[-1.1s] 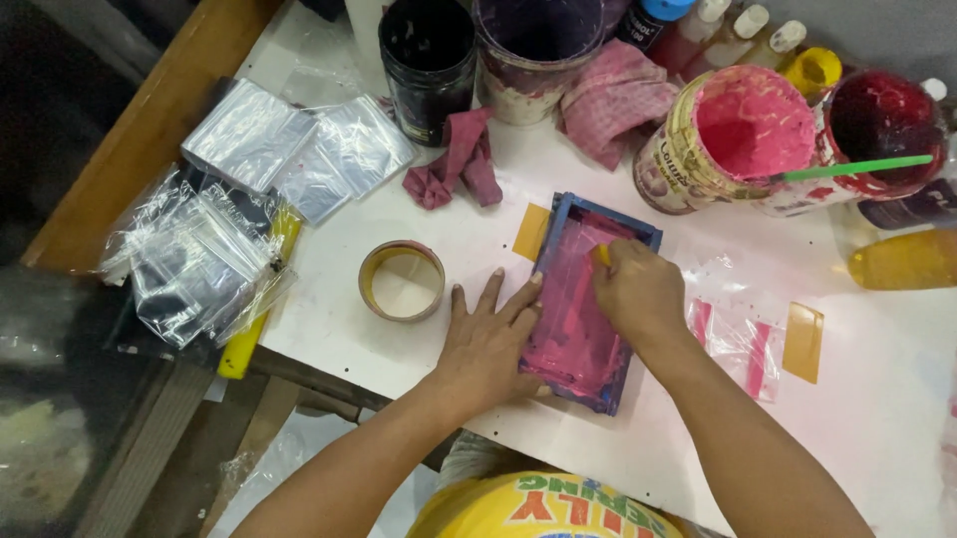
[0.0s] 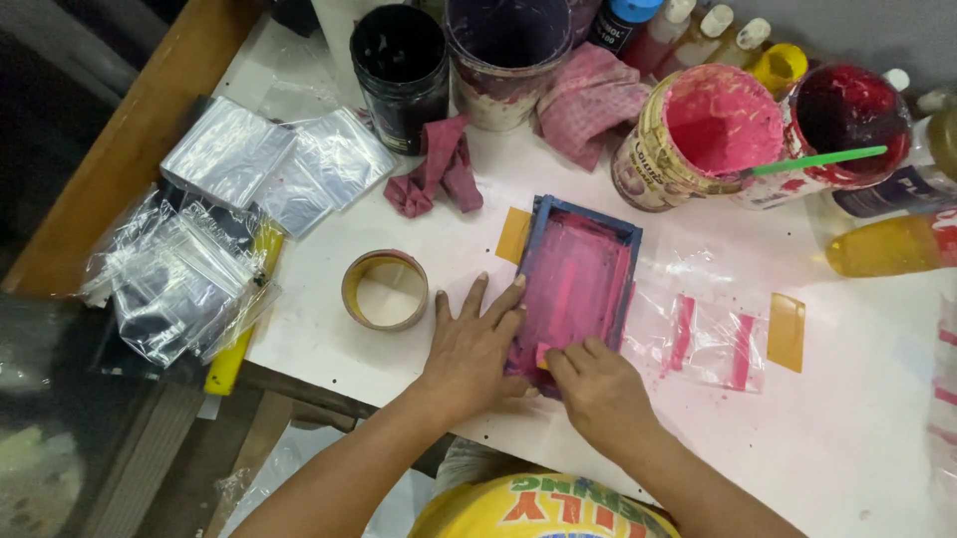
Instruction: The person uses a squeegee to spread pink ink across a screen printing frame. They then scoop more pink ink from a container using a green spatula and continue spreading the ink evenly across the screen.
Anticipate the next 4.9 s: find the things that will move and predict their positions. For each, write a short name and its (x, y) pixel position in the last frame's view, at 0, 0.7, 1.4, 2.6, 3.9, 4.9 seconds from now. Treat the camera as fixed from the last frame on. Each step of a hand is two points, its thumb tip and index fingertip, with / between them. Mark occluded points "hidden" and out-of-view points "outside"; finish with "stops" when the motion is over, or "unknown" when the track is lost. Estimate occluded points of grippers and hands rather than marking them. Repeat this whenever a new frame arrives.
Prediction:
small yellow squeegee: (544, 357) (592, 241) (591, 231) (593, 249) (532, 353) (584, 254)
left hand: (532, 390)/(520, 310) (531, 394)/(521, 313) (531, 394)/(521, 315) (532, 396)/(524, 304) (528, 386)/(520, 285) (531, 395)/(526, 299)
right hand: (564, 363)/(552, 356) (590, 255)/(597, 251) (601, 239)/(602, 240) (591, 260)/(601, 260) (541, 358)/(540, 356) (586, 266)/(592, 270)

